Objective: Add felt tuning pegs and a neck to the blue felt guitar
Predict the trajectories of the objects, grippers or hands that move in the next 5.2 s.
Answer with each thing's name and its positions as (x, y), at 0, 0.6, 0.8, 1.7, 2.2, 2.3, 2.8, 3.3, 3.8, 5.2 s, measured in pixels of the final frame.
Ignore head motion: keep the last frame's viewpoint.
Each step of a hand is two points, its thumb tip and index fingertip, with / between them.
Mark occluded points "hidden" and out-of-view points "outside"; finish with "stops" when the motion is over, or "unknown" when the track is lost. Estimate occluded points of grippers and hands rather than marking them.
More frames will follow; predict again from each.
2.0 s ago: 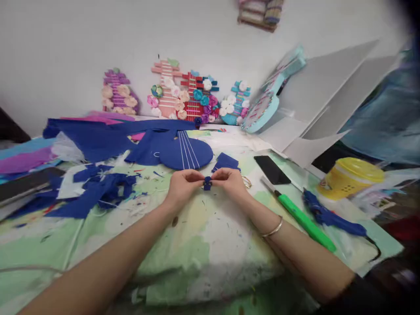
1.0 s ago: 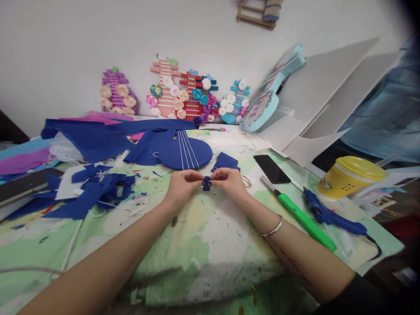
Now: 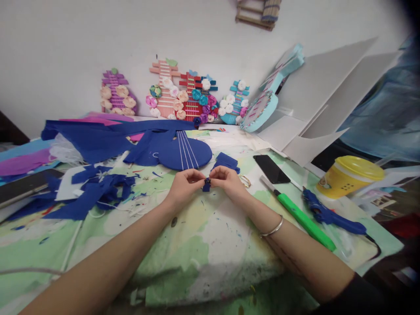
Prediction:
small folded blue felt tuning peg: (207, 181) (206, 182) (207, 182) (206, 183) (207, 182) (207, 181) (218, 206) (218, 230) (217, 229) (213, 217)
right hand: (209, 182)/(211, 177) (209, 182)/(209, 181) (209, 183)/(210, 181) (210, 182)/(211, 179) (211, 181)/(210, 179) (210, 180)/(210, 178) (222, 203)/(225, 198) (227, 230)/(221, 231) (228, 230)/(219, 233) (222, 215)/(212, 218)

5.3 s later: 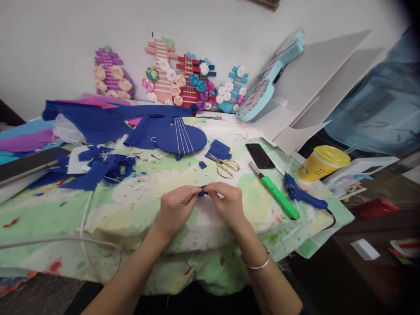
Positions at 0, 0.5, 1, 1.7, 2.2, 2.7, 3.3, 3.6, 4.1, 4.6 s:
blue hot glue gun: (299, 192) (299, 192) (299, 192) (299, 192) (299, 192) (299, 192) (299, 192) (299, 192) (294, 189) (278, 185)
left hand: (197, 192)/(205, 191) (197, 194)/(201, 189) (199, 190)/(193, 181) (200, 188)/(197, 179) (199, 190)/(200, 180) (198, 188)/(202, 183) (200, 193)/(204, 190) (201, 192)/(203, 189) (200, 193)/(202, 191) (197, 190)/(202, 184)
right hand: (210, 190)/(201, 191) (209, 190)/(198, 193) (208, 190)/(199, 191) (210, 190)/(202, 193) (209, 190)/(200, 193) (209, 190)/(200, 194) (209, 190)/(197, 191) (244, 186)/(235, 178) (303, 200)/(299, 191) unknown

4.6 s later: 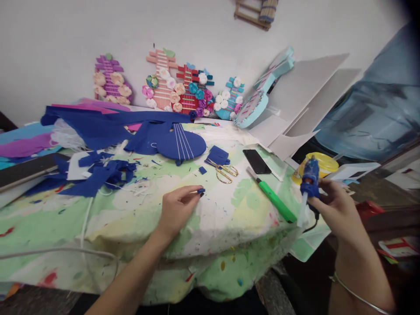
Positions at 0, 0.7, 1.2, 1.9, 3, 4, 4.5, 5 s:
small folded blue felt tuning peg: (201, 192) (198, 177) (198, 179) (198, 179) (199, 179) (194, 172) (198, 176) (198, 174)
blue hot glue gun: (276, 190) (236, 180) (234, 197) (231, 198) (232, 198) (226, 175) (236, 191) (236, 191)
left hand: (199, 195)/(203, 189) (195, 178)/(200, 175) (196, 178)/(201, 176) (197, 178)/(202, 177) (197, 179)/(202, 177) (194, 175)/(196, 172) stops

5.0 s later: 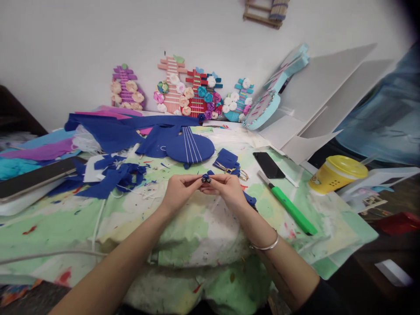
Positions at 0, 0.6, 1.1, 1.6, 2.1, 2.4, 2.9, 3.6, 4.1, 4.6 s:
right hand: (207, 180)/(204, 178) (206, 180)/(205, 179) (204, 180)/(205, 180) (207, 182)/(206, 180) (208, 184)/(206, 182) (208, 179)/(207, 177) (208, 180)/(207, 178) (208, 184)/(206, 182) (210, 177)/(209, 177) (211, 176)/(212, 173)

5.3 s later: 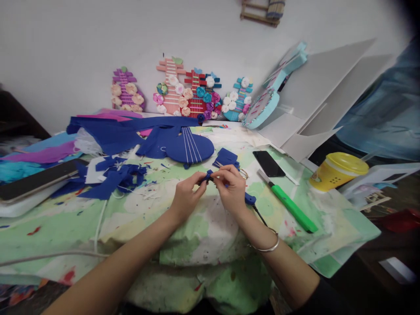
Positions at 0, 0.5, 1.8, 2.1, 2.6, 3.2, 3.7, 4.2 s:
small folded blue felt tuning peg: (208, 177) (207, 178) (206, 178) (202, 178) stops
blue hot glue gun: (249, 199) (249, 199) (249, 199) (249, 199) (232, 182) (231, 186) stops
left hand: (206, 182)/(209, 179) (205, 182)/(209, 177) (204, 181)/(208, 175) (203, 180)/(206, 175) (201, 179)/(204, 174) (197, 180)/(201, 179) stops
right hand: (216, 176)/(211, 177) (215, 177)/(209, 178) (215, 178)/(212, 180) (226, 176)/(224, 175) (236, 190)/(239, 184) (231, 194)/(227, 201) (228, 196)/(228, 205) (226, 197)/(227, 206)

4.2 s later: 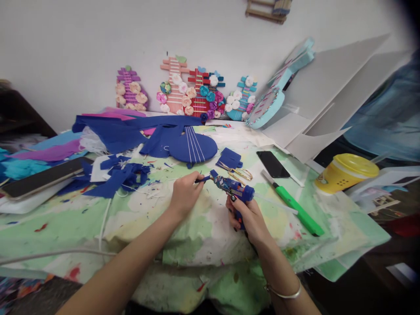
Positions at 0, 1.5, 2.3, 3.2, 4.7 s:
blue hot glue gun: (235, 189) (234, 190) (233, 193) (231, 196) (240, 178)
right hand: (231, 198)/(231, 207) (229, 198)/(231, 214) (227, 202)/(233, 220) (225, 205)/(232, 217) (241, 186)/(246, 178)

